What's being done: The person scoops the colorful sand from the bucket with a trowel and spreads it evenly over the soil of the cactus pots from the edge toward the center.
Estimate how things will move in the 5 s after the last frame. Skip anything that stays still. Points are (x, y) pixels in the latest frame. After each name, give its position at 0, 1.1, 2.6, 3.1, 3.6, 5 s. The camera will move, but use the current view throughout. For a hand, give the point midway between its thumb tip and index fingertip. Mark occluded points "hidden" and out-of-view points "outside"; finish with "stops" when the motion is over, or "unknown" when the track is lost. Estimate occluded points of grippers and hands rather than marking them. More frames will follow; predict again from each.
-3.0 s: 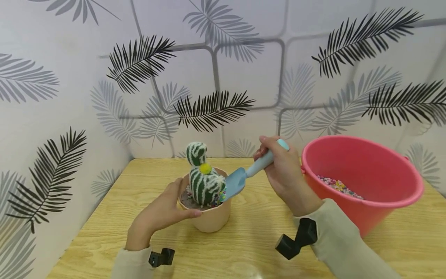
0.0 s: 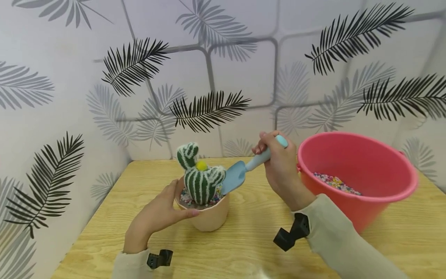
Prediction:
light blue trowel: (249, 166) (289, 161) (362, 150) (384, 153) (388, 156) hidden
left hand: (192, 188) (188, 201) (215, 214) (230, 213) (245, 204) (295, 161)
right hand: (262, 139) (308, 131) (401, 121) (425, 121) (422, 123) unknown

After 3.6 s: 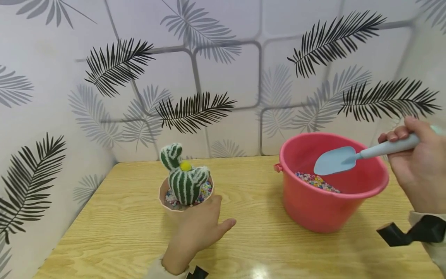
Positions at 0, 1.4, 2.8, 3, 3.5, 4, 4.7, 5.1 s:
light blue trowel: (362, 155) hidden (340, 166) (325, 174) (320, 170) (327, 170) (316, 173) (326, 163)
left hand: (229, 203) (277, 161) (291, 164) stops

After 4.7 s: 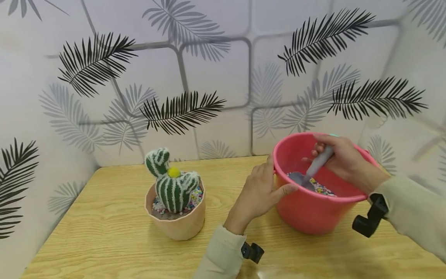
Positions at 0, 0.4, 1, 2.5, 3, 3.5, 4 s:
light blue trowel: (309, 174) (319, 164) (330, 157) (332, 159) (335, 155) (334, 154) (326, 150)
left hand: (281, 164) (283, 165) (283, 164) (283, 165) (282, 164) (281, 166) (269, 166)
right hand: (311, 140) (334, 131) (355, 130) (357, 127) (364, 127) (369, 128) (367, 129)

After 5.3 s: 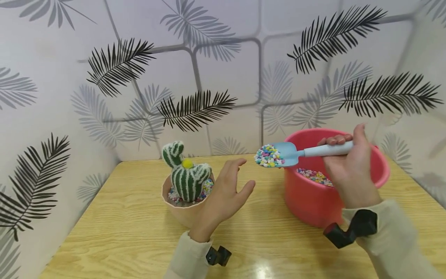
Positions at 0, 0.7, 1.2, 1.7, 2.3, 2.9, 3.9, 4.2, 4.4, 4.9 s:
light blue trowel: (304, 153) (286, 160) (275, 164) (264, 168) (252, 175) (245, 182) (239, 188) (236, 183) stops
left hand: (250, 167) (239, 177) (228, 181) (213, 183) (186, 177) (170, 172) (180, 186) stops
right hand: (345, 131) (325, 136) (312, 139) (300, 141) (289, 147) (280, 154) (273, 160) (269, 158) stops

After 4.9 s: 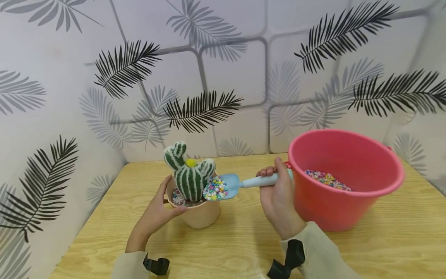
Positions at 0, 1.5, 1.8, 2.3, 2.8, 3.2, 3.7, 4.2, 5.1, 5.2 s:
light blue trowel: (242, 184) (238, 175) (236, 173) (234, 169) (230, 167) (235, 161) (228, 164) stops
right hand: (274, 160) (264, 148) (259, 143) (252, 138) (242, 135) (246, 128) (236, 137) (238, 141) (238, 138) (237, 138)

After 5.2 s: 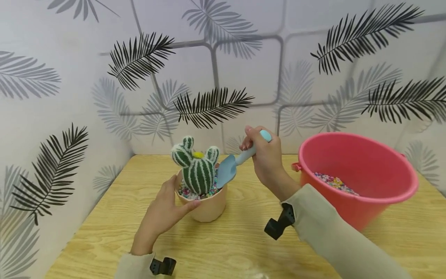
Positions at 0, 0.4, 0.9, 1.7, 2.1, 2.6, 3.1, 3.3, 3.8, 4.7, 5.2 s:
light blue trowel: (238, 160) (239, 161) (242, 160) (272, 158) (284, 157) (303, 156) (320, 154) (332, 153) (368, 147) (384, 160) (377, 162)
left hand: (192, 182) (194, 188) (192, 184) (194, 184) (192, 187) (193, 194) (216, 207) (231, 207) (252, 195) (281, 175) (293, 168)
right hand: (249, 136) (251, 137) (255, 136) (289, 132) (305, 130) (328, 128) (352, 127) (370, 126) (419, 120) (419, 128) (394, 126)

